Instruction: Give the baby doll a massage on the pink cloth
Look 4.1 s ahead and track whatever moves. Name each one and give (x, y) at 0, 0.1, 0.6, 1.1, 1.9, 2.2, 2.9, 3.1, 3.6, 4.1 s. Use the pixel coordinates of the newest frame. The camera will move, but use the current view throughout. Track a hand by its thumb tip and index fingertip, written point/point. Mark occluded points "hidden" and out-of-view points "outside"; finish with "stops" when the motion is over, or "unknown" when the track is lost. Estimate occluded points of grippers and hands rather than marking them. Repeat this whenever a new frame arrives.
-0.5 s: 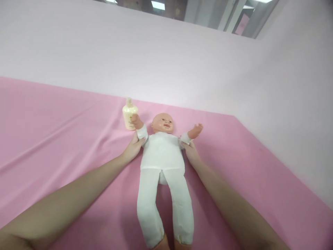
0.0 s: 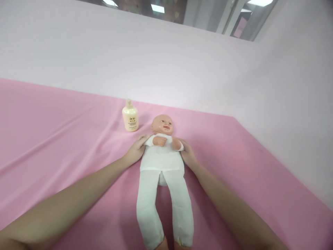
left hand: (149, 143)/(153, 135) (148, 143)/(154, 135) (147, 140)/(146, 130) (147, 139)/(145, 129) (150, 142)/(150, 131) stops

